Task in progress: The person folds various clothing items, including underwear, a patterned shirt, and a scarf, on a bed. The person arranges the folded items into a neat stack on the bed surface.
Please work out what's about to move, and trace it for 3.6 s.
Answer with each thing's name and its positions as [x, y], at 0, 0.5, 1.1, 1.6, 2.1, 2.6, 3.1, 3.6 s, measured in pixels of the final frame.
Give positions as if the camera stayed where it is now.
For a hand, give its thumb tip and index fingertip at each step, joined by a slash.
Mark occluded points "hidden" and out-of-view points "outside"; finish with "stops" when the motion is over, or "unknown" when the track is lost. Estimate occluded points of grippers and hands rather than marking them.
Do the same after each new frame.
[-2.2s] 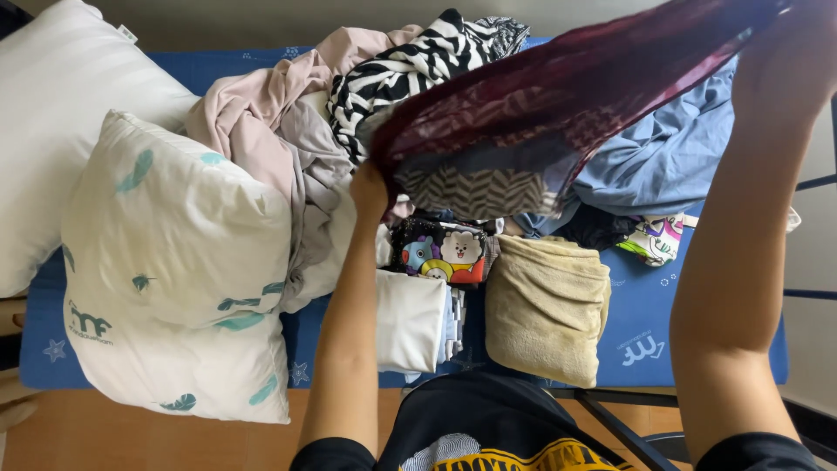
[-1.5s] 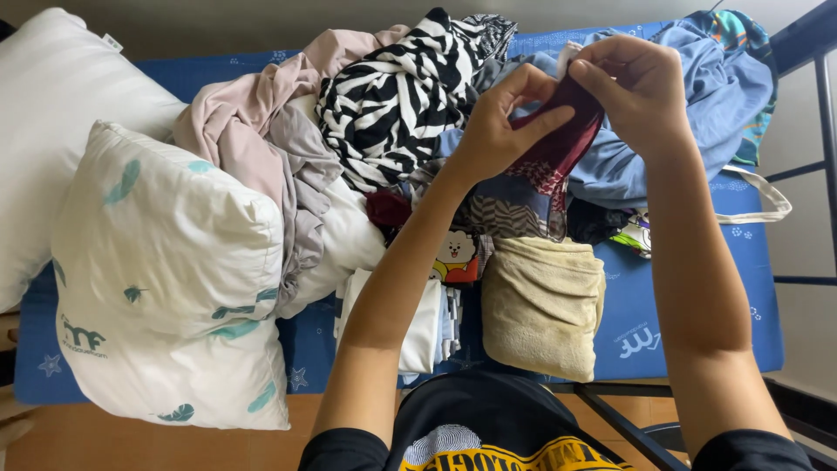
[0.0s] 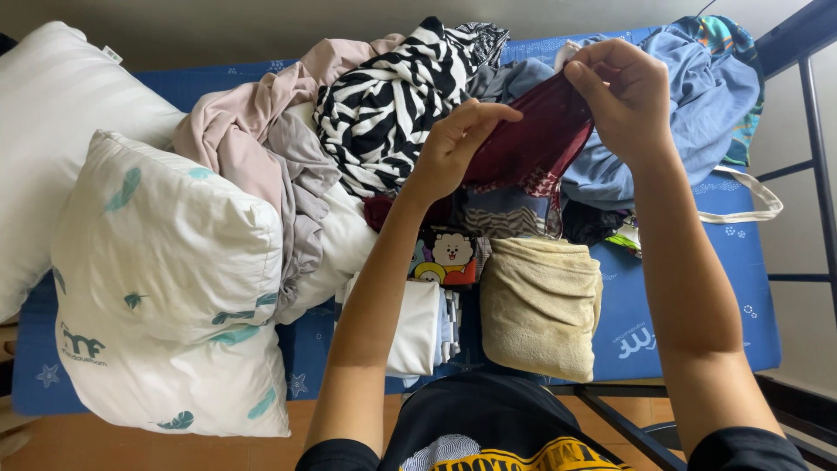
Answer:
left hand: [493, 120]/[509, 113] [504, 124]/[518, 119] [502, 127]/[499, 125] [493, 129]/[495, 121] [483, 137]/[492, 126] [506, 141]/[506, 138] [514, 152]/[492, 157] [509, 153]/[510, 142]

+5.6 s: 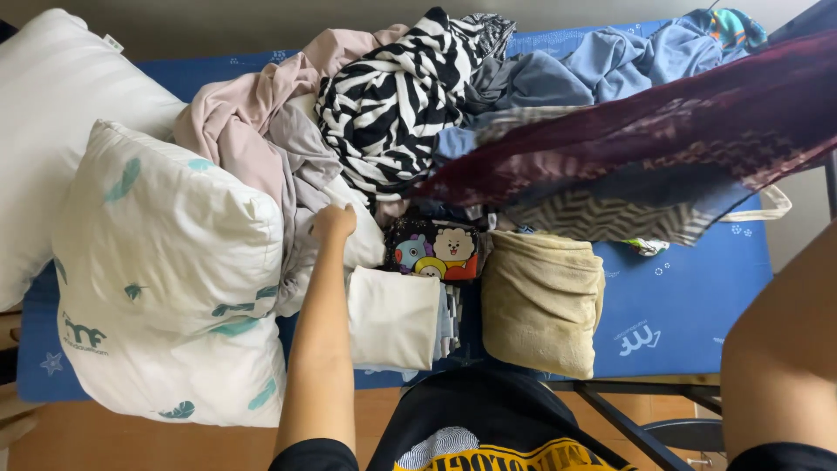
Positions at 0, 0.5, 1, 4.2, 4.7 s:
maroon patterned scarf: hidden [591, 173] [594, 178] [586, 145] [575, 150]
left hand: [353, 203]/[342, 211] [576, 126]/[582, 99] [610, 127]/[605, 121] [321, 147]/[326, 142] [313, 148]/[324, 150]

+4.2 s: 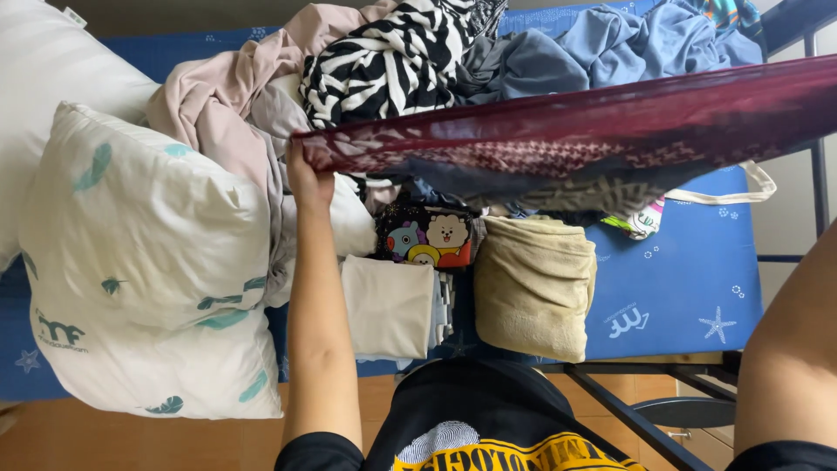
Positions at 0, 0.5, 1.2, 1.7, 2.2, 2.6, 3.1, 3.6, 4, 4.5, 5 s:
maroon patterned scarf: [575, 137] [564, 143] [559, 162] [524, 181] [532, 174] [532, 174] [515, 153] [546, 109] [550, 101] [554, 121] [537, 139]
left hand: [303, 142]/[308, 137] [295, 143]/[306, 145] [517, 132]/[514, 96] [548, 118]/[553, 99] [543, 106]/[547, 87] [537, 107]/[545, 96] [505, 58]/[513, 47] [312, 14]/outside [320, 34]/[319, 25] [359, 54]/[360, 43] [502, 83]/[502, 73]

